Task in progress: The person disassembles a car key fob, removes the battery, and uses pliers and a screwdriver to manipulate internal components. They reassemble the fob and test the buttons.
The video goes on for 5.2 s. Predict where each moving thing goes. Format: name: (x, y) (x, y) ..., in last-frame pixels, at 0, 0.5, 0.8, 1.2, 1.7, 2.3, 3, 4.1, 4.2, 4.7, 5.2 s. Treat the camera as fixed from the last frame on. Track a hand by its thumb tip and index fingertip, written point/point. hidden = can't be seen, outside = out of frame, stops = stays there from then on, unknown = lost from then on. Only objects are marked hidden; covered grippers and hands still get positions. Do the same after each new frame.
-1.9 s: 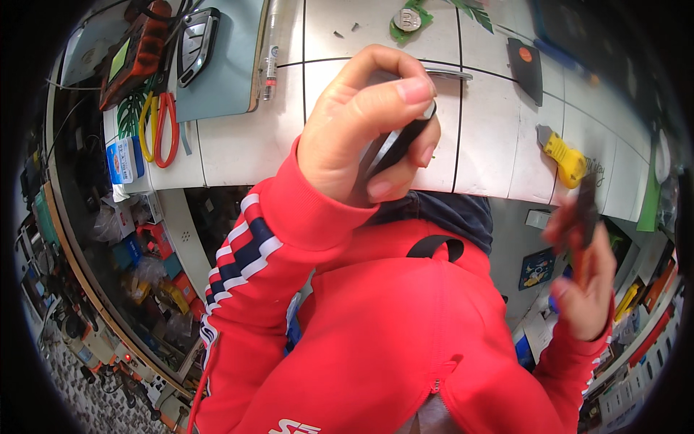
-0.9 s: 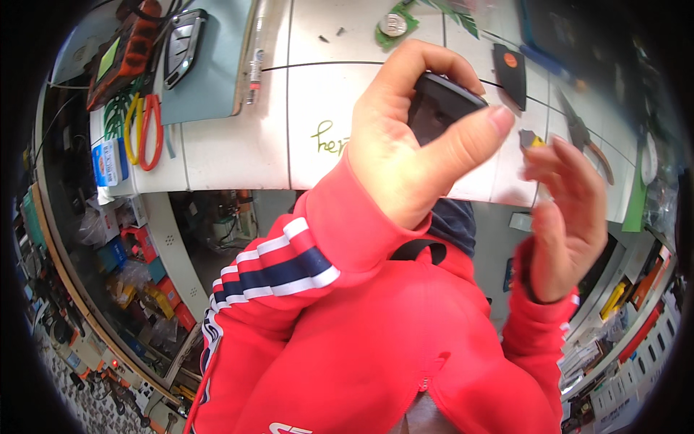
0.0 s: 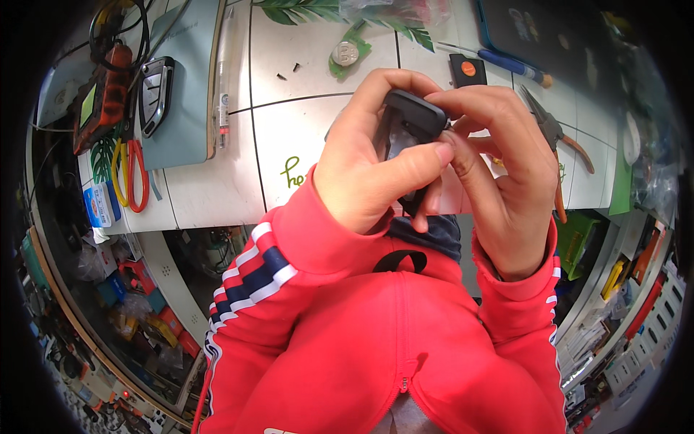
black key fob shell with button pad: (408, 143) (431, 168) (458, 157) (461, 147) (453, 138) (438, 118) (438, 136) (423, 153) (422, 153) (448, 140) (461, 151)
black plastic key fob frame: (413, 115) (421, 111) (426, 106) (415, 97) (409, 93) (282, 101) (336, 130) (375, 176) (381, 172) stops
curved chrome trim piece: (360, 107) (360, 107) (360, 107) (360, 107) (360, 107) (360, 107) (360, 107) (360, 107) (360, 107) (360, 107) (382, 74)
metal key blade pivot: hidden hidden (450, 101) (444, 103) (445, 110) (431, 95) (398, 72) stops
left hand: (455, 143)/(434, 96) (450, 146)/(431, 75) (443, 139)/(428, 72) (420, 136)/(412, 67) (406, 127)/(427, 50) (265, 64)/(297, 27) (363, 150)/(337, 76) (349, 197)/(371, 131) (350, 187)/(376, 123) (386, 189)/(386, 124) (364, 97)/(355, 80)
right hand: (458, 137)/(447, 100) (460, 131)/(443, 101) (464, 122)/(437, 87) (461, 107)/(426, 86) (445, 126)/(424, 89) (441, 115)/(431, 83) (456, 117)/(455, 86) (438, 189)/(430, 112) (442, 196)/(428, 112) (449, 178)/(467, 101) (444, 196)/(485, 108)

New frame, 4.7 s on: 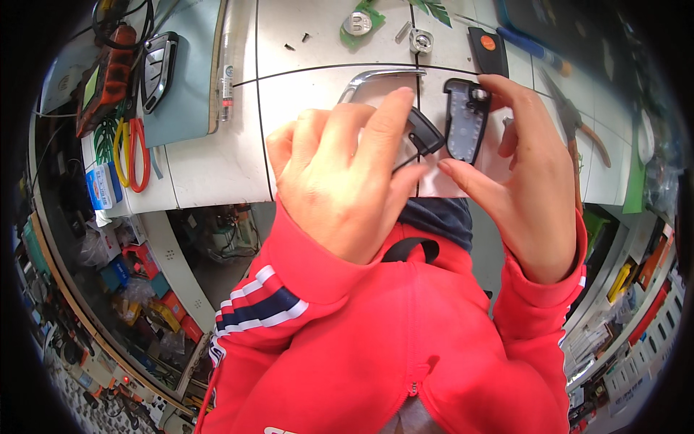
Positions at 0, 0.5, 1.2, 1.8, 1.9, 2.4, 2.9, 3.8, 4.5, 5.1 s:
black key fob shell with button pad: (466, 119) (481, 129) (470, 96) (478, 91) (482, 93) (470, 104) (477, 111) (476, 110) (492, 126) (460, 118)
black plastic key fob frame: (421, 137) (421, 137) (421, 137) (421, 137) (421, 137) (421, 137) (421, 137) (421, 137) (421, 137) (438, 127)
curved chrome trim piece: (375, 75) (398, 44) (406, 86) (409, 82) (410, 79) (407, 95) (428, 113) (431, 112) (351, 110) (392, 111)
left hand: (400, 168)/(402, 97) (378, 68)/(369, 51) (384, 61)/(406, 53) (383, 73)/(416, 58) (383, 71)/(409, 54) (390, 94)/(417, 52) (420, 129)/(424, 58) (427, 149)/(409, 58) (367, 136)/(367, 99) (407, 120)/(386, 118)
right hand: (466, 160)/(487, 79) (462, 177)/(507, 86) (449, 156)/(500, 45) (450, 154)/(513, 26) (449, 145)/(527, 27) (444, 161)/(507, 53) (465, 143)/(521, 58) (466, 145)/(512, 57) (501, 138)/(524, 78) (455, 152)/(485, 98)

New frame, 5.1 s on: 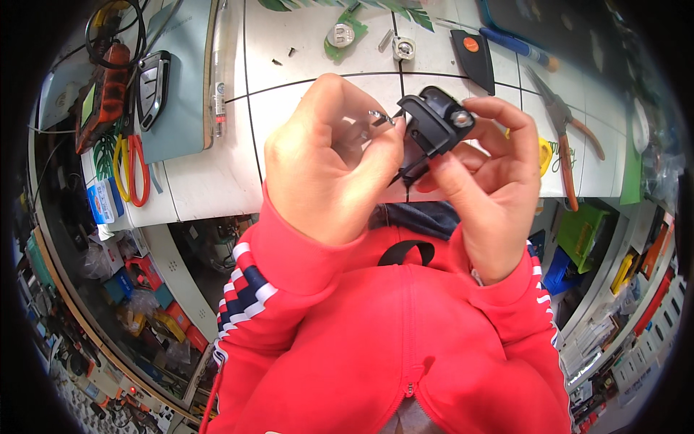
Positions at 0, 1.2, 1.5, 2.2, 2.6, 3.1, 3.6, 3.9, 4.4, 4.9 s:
black key fob shell with button pad: (445, 122) (442, 131) (437, 133) (442, 130) (460, 133) (461, 158) (462, 160) (461, 160) (473, 167) (463, 165)
black plastic key fob frame: (423, 132) (447, 143) (447, 144) (451, 141) (451, 158) (475, 157) (467, 136) (464, 131) (475, 137) (472, 138)
curved chrome trim piece: (376, 119) (386, 200) (350, 155) (369, 169) (359, 166) (377, 152) (409, 128) (423, 132) (417, 136) (424, 122)
left hand: (392, 127)/(371, 127) (440, 171)/(411, 110) (430, 182)/(398, 106) (422, 170)/(415, 124) (406, 185)/(408, 136) (365, 112)/(409, 88) (402, 136)/(407, 88) (406, 144)/(402, 93) (425, 162)/(413, 102) (411, 144)/(416, 99)
right hand: (441, 156)/(470, 100) (464, 164)/(447, 96) (481, 150)/(452, 97) (475, 167)/(467, 97) (472, 203)/(460, 116) (524, 139)/(452, 111) (509, 122)/(453, 105) (521, 117)/(456, 108) (521, 115)/(453, 120) (528, 115)/(458, 102)

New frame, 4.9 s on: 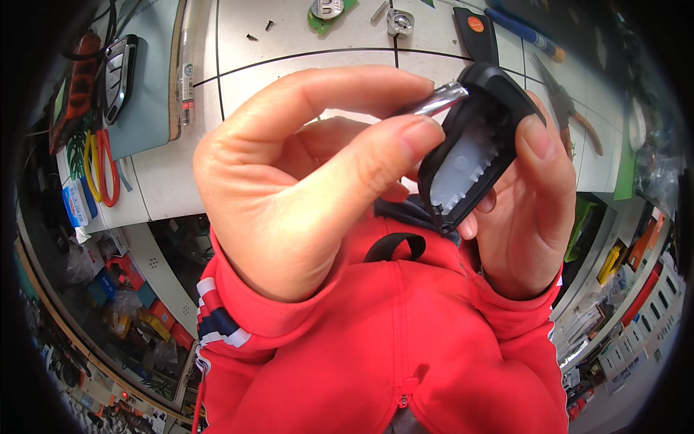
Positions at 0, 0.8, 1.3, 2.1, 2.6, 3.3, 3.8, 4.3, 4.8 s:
black key fob shell with button pad: (468, 157) (444, 137) (441, 136) (447, 129) (451, 122) (447, 114) (429, 106) (421, 107) (429, 108)
black plastic key fob frame: (486, 128) (464, 116) (461, 112) (459, 102) (462, 95) (459, 89) (444, 73) (437, 73) (445, 73)
curved chrome trim piece: (432, 105) (436, 102) (407, 116) hidden hidden hidden hidden (393, 112) (395, 109)
left hand: (416, 132)/(420, 78) (402, 117)/(426, 77) (396, 132)/(405, 76) unknown
right hand: (545, 107)/(464, 85) (504, 116)/(454, 95) (500, 116)/(463, 91) (477, 98)/(434, 58) (479, 71)/(456, 43) (477, 67)/(463, 41) (457, 105)/(482, 41) (446, 93)/(454, 36) (462, 96)/(469, 45)

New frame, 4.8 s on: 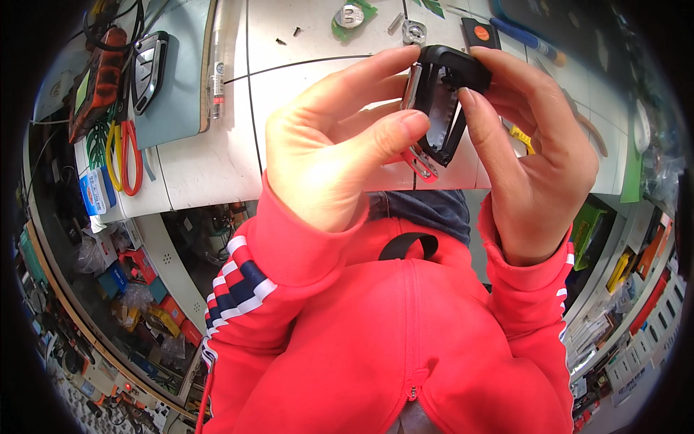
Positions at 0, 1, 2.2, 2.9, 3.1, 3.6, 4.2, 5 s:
black key fob shell with button pad: (441, 109) (410, 101) (440, 106) (451, 105) (454, 105) (465, 105) (462, 103) (436, 104)
black plastic key fob frame: (455, 78) (455, 102) stops
curved chrome trim piece: (411, 109) (374, 118) hidden hidden hidden hidden hidden hidden
left hand: (421, 119)/(403, 49) (380, 117)/(365, 51) unknown
right hand: (470, 97)/(475, 52) (483, 91)/(481, 54) (474, 98)/(468, 52) (494, 93)/(480, 53) (493, 93)/(476, 55) (501, 80)/(472, 52) (508, 104)/(508, 59) (488, 110)/(482, 70)

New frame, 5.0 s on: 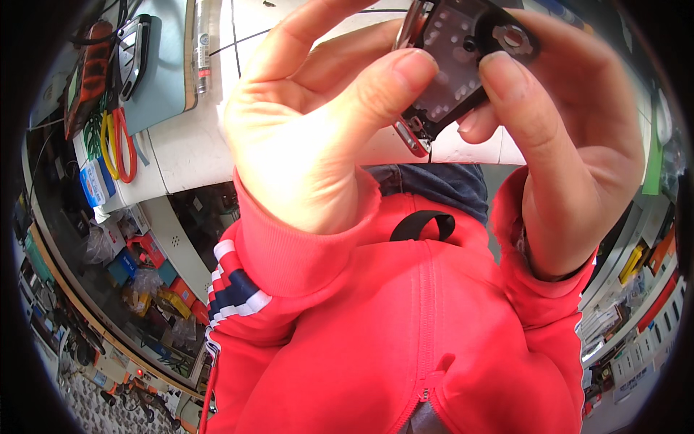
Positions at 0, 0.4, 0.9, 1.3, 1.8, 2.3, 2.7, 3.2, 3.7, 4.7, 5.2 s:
black key fob shell with button pad: (455, 63) (437, 44) (409, 54) (412, 90) (427, 93) (440, 114) (456, 124) (466, 131) (462, 114) (477, 120) (471, 121)
curved chrome trim piece: hidden hidden (401, 119) (442, 143) (472, 150) (492, 150) (501, 155) (506, 149) (507, 132) (506, 146) (506, 142)
right hand: (519, 71)/(508, 27) (436, 137)/(457, 40) (443, 143)/(448, 81) (481, 137)/(483, 65) (521, 102)/(486, 63) (531, 97)/(498, 64) (545, 96)/(513, 61) (543, 96)/(510, 59) (532, 108)/(495, 69) (532, 105)/(507, 75) (531, 106)/(503, 75)

